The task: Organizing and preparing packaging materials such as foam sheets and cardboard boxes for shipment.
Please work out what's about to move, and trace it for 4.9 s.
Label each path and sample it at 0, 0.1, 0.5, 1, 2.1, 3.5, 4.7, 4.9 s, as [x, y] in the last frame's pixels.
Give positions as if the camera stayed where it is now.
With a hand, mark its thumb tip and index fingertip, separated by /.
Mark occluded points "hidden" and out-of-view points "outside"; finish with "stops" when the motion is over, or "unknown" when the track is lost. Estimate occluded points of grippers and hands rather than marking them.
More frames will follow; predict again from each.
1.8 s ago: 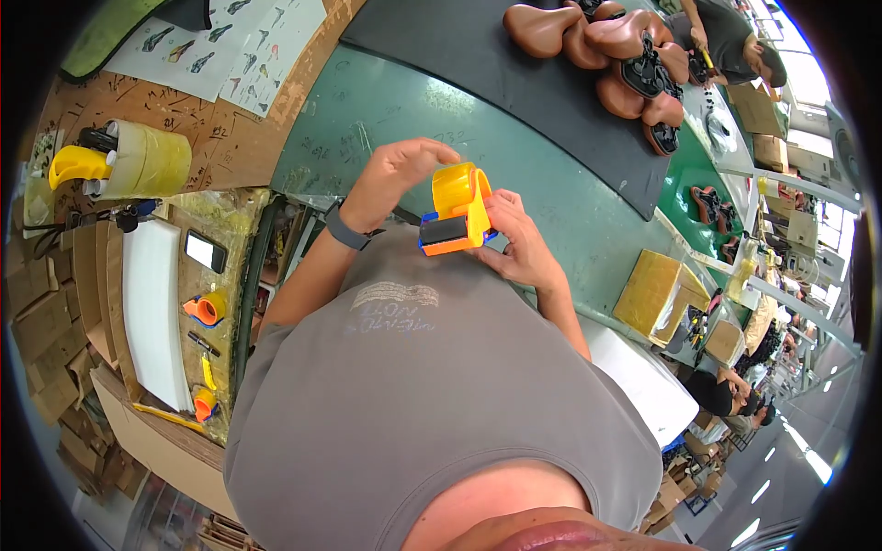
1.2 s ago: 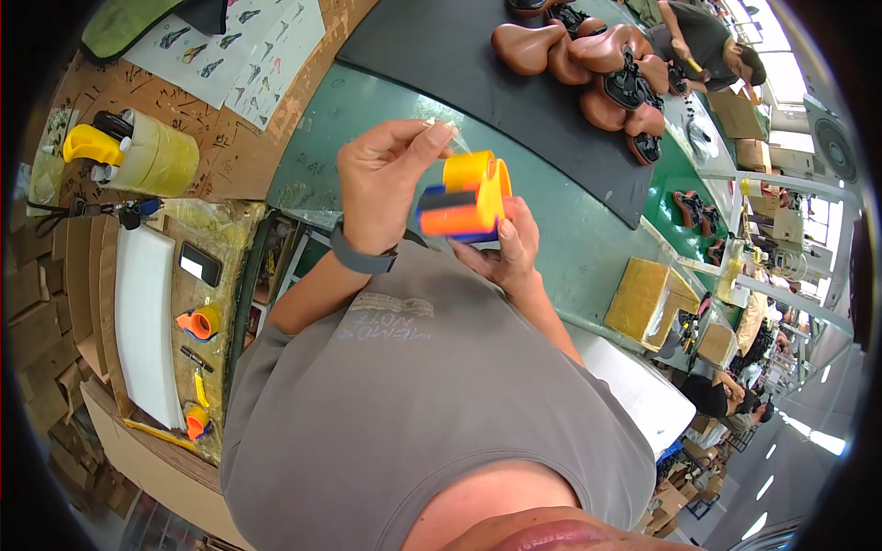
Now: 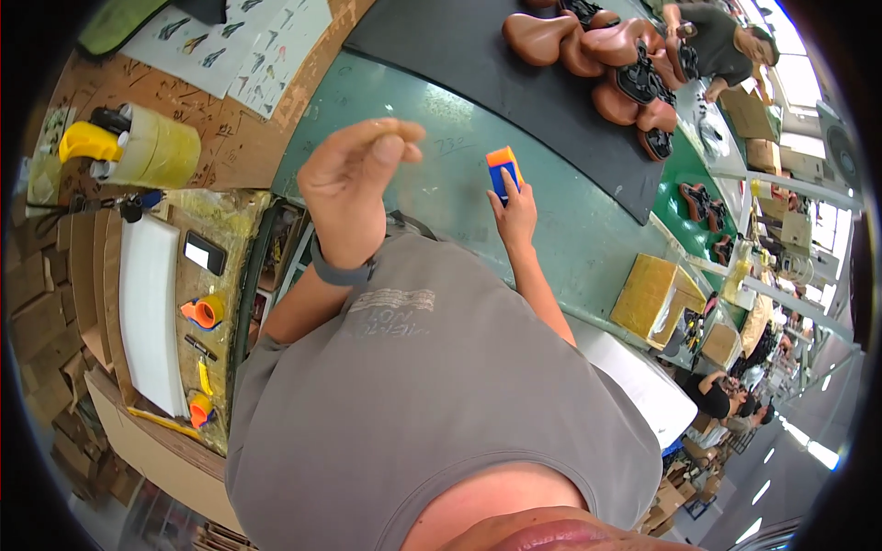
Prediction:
orange and blue tape dispenser: [504, 174] [511, 188] [535, 201] stops
strip of clear tape: [387, 121] [364, 125] [377, 134] [362, 143] [402, 158] [466, 220] [374, 244] [379, 233]
clear plastic bag: hidden hidden hidden hidden [292, 212] [357, 218] [325, 233] [329, 235]
left hand: [419, 168]/[414, 148] [388, 143]/[377, 118] [383, 154]/[360, 124] [377, 164]/[342, 127] [351, 195]/[338, 188] [383, 220]/[369, 225] [362, 258]/[360, 252] [372, 257]/[374, 252]
right hand: [495, 195]/[508, 171] [500, 208]/[508, 186] [452, 146]/[438, 140] [404, 157]/[398, 164] [419, 158]/[416, 158] [475, 220]/[478, 217] [378, 245]/[382, 241] [382, 236]/[387, 232]

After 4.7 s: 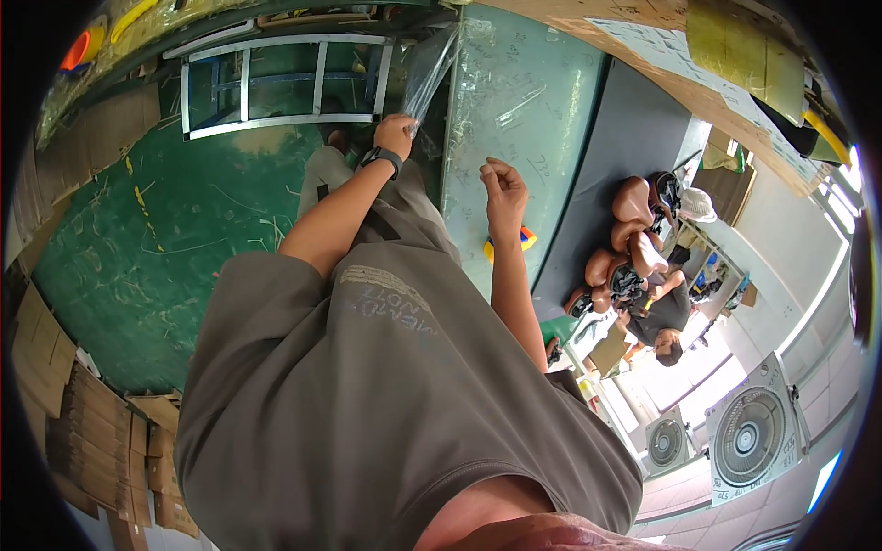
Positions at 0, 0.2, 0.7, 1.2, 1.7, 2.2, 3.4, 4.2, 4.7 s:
strip of clear tape: [484, 160] [495, 160] [492, 151] [480, 146] [458, 138] [461, 135] [454, 135] [464, 136] [464, 138]
clear plastic bag: [429, 77] [429, 82] [440, 98] [435, 102] [439, 104] [443, 103] [428, 104] [436, 103] [440, 103]
left hand: [408, 127]/[415, 122] [418, 139]/[423, 138] [437, 131]/[443, 141] [442, 135]/[428, 138] [452, 139]/[439, 136] [454, 137]/[444, 141] [438, 143]/[432, 147] [449, 130]/[434, 129] [451, 131]/[434, 129]
right hand: [489, 168]/[488, 167] [495, 167]/[495, 166] [493, 152]/[492, 150] [487, 145]/[487, 143] [463, 138]/[470, 140] [455, 137]/[474, 137] [444, 137]/[472, 133] [458, 140]/[475, 135] [481, 140]/[502, 141]

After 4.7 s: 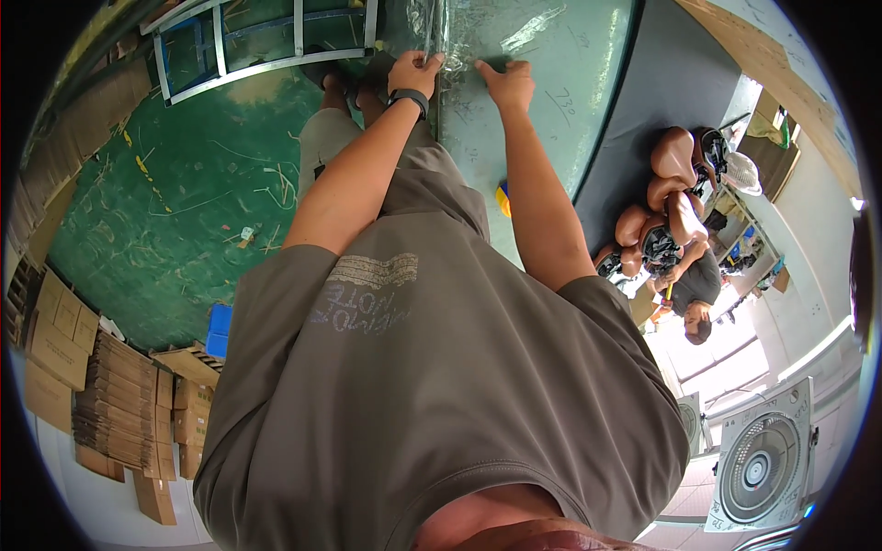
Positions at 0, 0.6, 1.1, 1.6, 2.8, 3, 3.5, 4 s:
orange and blue tape dispenser: [504, 200] [504, 200] [504, 200] [504, 200] [537, 194] [565, 168] [593, 240] [609, 236]
clear plastic bag: [426, 25] [425, 10] outside stops
left hand: [443, 57]/[424, 56] [426, 61]/[417, 58] [425, 65]/[416, 65] [352, 63]/[347, 57] [437, 69]/[437, 56] [543, 131]/[541, 97] [644, 227]/[638, 212] [698, 176]/[676, 169]
right hand: [481, 65]/[509, 68] [467, 40]/[455, 38] [424, 29]/[415, 41] outside [515, 186]/[520, 198] [542, 190]/[553, 194] [557, 288]/[599, 258] [555, 277]/[631, 282]

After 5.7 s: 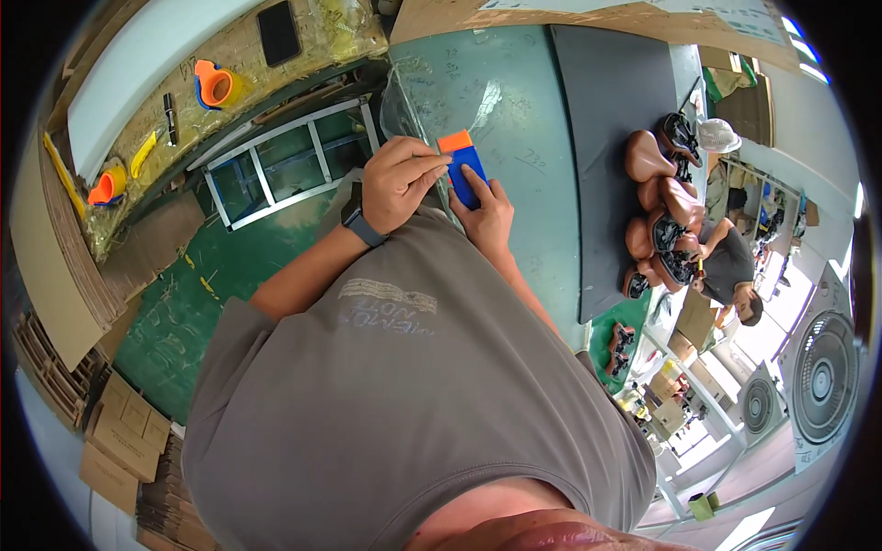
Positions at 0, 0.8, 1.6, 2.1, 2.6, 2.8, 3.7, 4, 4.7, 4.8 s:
orange and blue tape dispenser: [464, 168] [517, 208] stops
strip of clear tape: [446, 154] [399, 115] [424, 111] [416, 115] [425, 112] stops
clear plastic bag: [397, 110] [397, 110] [397, 110] [389, 115] [399, 111] [391, 111] [372, 125] [375, 128] [383, 112] [384, 115]
left hand: [446, 170]/[448, 159] [379, 98]/[387, 96] [403, 120]/[401, 117] [406, 118]/[394, 124] [415, 112]/[415, 114] [409, 116]/[407, 118] [348, 206]/[332, 192] [311, 233]/[297, 225] [263, 203]/[259, 194] [255, 201]/[253, 192]
right hand: [458, 192]/[470, 169] [434, 127]/[418, 117] [439, 109]/[441, 109] [435, 108]/[445, 105] [441, 104]/[436, 103] [460, 103]/[455, 105] [364, 108]/[355, 120] [381, 102]/[381, 109] [367, 143]/[386, 134] [367, 149]/[389, 136]

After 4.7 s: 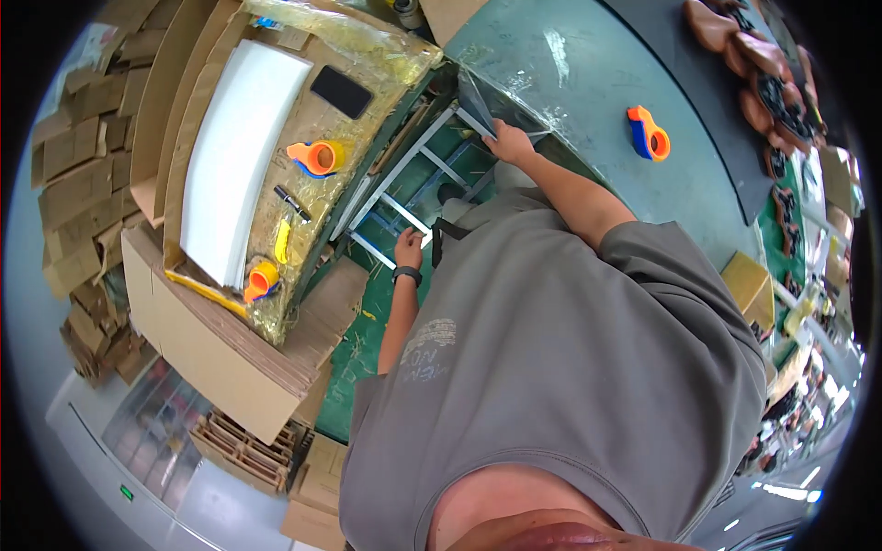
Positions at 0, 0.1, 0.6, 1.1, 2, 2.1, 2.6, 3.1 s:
clear plastic bag: [480, 105] [482, 107] [489, 114] [497, 102] [492, 121] stops
left hand: [417, 232]/[410, 226] [409, 234]/[403, 228] [404, 245]/[400, 239] [447, 253]/[438, 249] [422, 283]/[416, 279] [421, 281]/[415, 276] [426, 271]/[420, 266] [432, 246]/[426, 238]
right hand: [483, 137]/[494, 121] [487, 142]/[498, 122] [516, 154]/[517, 133] [503, 139]/[512, 112] [585, 237]/[588, 234] [587, 240]/[591, 236] [553, 224]/[556, 214] [572, 246]/[576, 236]

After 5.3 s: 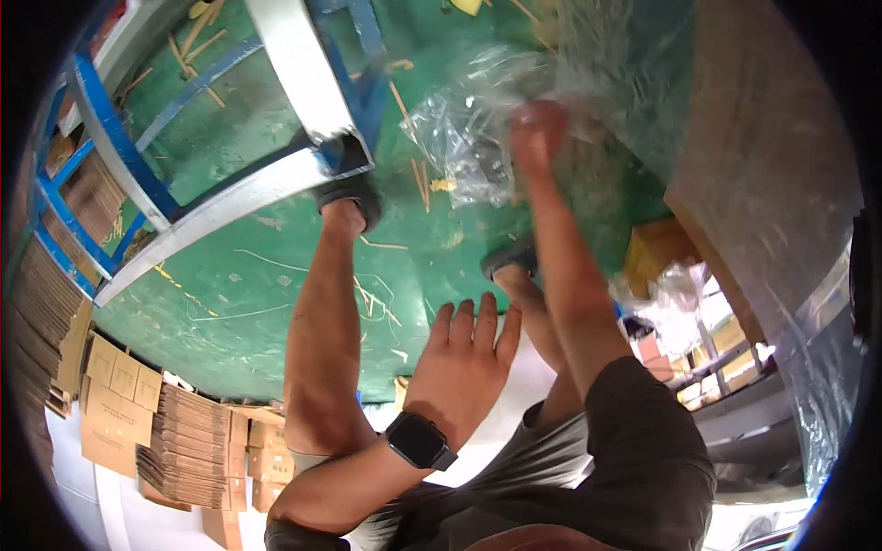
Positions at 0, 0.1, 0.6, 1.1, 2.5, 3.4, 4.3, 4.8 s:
clear plastic bag: [627, 69] [627, 69] hidden hidden [758, 84] [697, 10] hidden hidden
crumpled clear plastic wrap: [475, 127] [484, 137] [456, 250] [563, 316] hidden hidden hidden hidden
left hand: [491, 349]/[506, 305] [516, 339]/[534, 294] [464, 288]/[485, 255] [482, 315]/[502, 289] [503, 270]/[538, 243] [471, 318]/[468, 284] [193, 473]/[171, 443] unknown
right hand: [510, 115]/[520, 111] [483, 152]/[496, 140] [463, 247]/[469, 237] [579, 319]/[585, 312] unknown

